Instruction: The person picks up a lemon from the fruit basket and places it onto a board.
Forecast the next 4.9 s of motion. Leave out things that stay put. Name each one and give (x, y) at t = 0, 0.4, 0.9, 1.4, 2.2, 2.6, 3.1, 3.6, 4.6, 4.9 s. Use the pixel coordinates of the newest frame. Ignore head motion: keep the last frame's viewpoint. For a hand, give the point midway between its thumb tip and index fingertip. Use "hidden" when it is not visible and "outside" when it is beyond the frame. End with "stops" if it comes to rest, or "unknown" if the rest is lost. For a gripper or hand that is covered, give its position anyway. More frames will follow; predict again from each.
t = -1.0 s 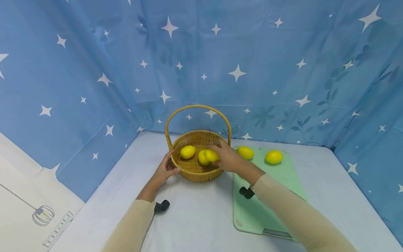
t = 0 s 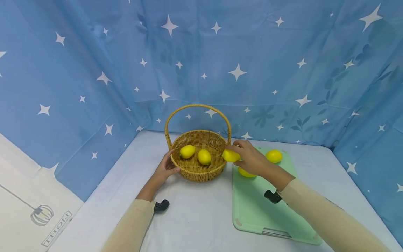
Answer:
yellow lemon: (231, 155) (243, 158) (254, 162) (264, 166) (278, 172) stops
right hand: (233, 157) (246, 160) (256, 164) (266, 168) (280, 174) (283, 174) (282, 174) (280, 173) stops

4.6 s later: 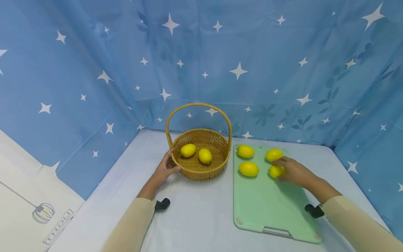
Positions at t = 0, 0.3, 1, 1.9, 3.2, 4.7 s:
right hand: (277, 172) (279, 174) (280, 175) (278, 173) (220, 159) (206, 159)

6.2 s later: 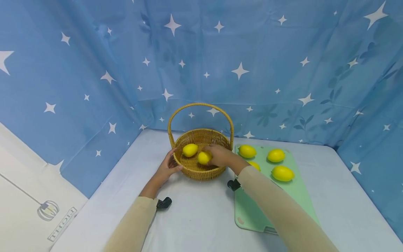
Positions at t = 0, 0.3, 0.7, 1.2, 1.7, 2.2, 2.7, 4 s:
yellow lemon: (204, 158) (207, 158) (212, 156) (217, 159) (230, 165) (239, 175) (246, 186) (252, 194)
right hand: (207, 158) (210, 157) (214, 155) (219, 159) (232, 167) (242, 177) (249, 187) (256, 197)

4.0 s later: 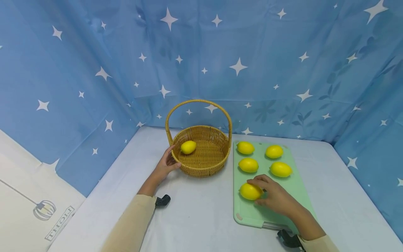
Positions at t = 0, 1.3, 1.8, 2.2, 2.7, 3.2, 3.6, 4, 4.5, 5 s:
yellow lemon: (188, 147) (188, 147) (188, 147) (188, 147) (188, 147) (188, 147) (188, 147) (187, 147) (186, 149) (187, 156)
right hand: (254, 194) (254, 192) (249, 193) (237, 187) (214, 170) (201, 160) (196, 156) (190, 153) (188, 152) (189, 157)

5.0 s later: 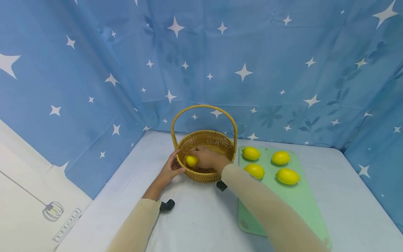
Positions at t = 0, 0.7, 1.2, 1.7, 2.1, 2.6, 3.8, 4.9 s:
yellow lemon: (192, 160) (194, 163) (196, 164) (201, 161) (208, 160) (219, 161) (245, 169) (272, 181)
right hand: (193, 161) (195, 164) (197, 165) (202, 163) (209, 161) (218, 162) (244, 171) (273, 184)

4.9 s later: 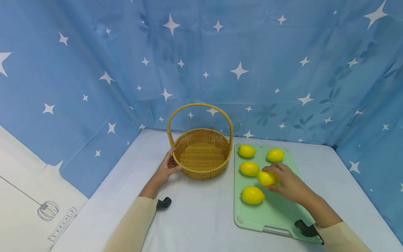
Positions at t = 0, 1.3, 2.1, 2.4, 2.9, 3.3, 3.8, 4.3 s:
yellow lemon: (267, 178) (285, 195) (285, 198) (285, 199) (284, 197) (285, 198) (285, 197) (285, 201)
right hand: (268, 181) (284, 198) (285, 201) (285, 202) (282, 201) (282, 200) (281, 199) (281, 204)

